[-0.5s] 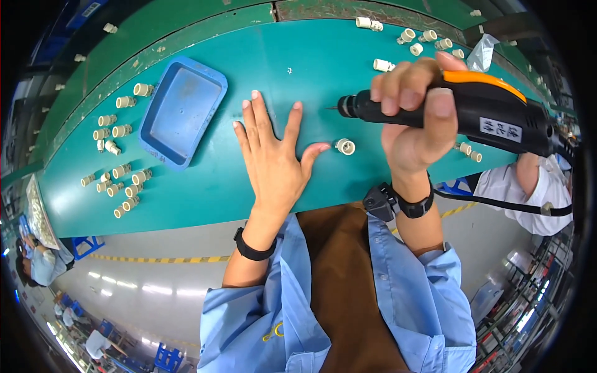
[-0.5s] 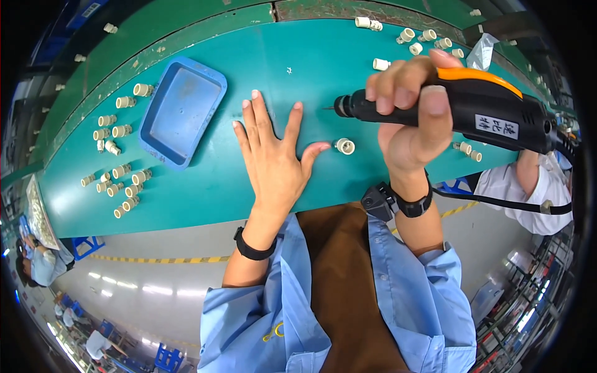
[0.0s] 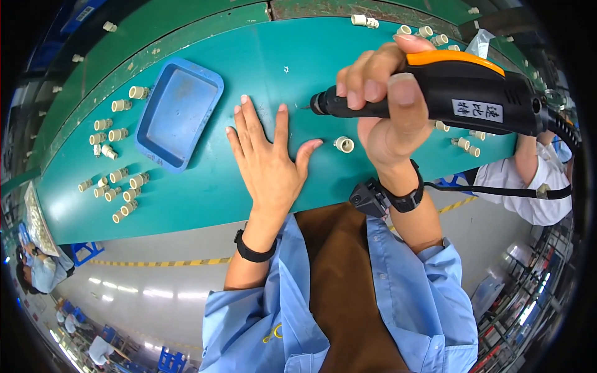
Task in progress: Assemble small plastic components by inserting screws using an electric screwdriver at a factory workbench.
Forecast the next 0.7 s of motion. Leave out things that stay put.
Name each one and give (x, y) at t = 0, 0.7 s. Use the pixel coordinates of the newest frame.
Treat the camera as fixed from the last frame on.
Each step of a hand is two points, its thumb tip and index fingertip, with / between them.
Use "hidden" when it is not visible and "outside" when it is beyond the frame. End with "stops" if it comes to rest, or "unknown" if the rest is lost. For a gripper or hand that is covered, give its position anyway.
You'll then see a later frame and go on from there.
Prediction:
black and orange electric screwdriver: (437, 94) (412, 77)
right hand: (405, 89)/(393, 28) (371, 72)/(370, 25)

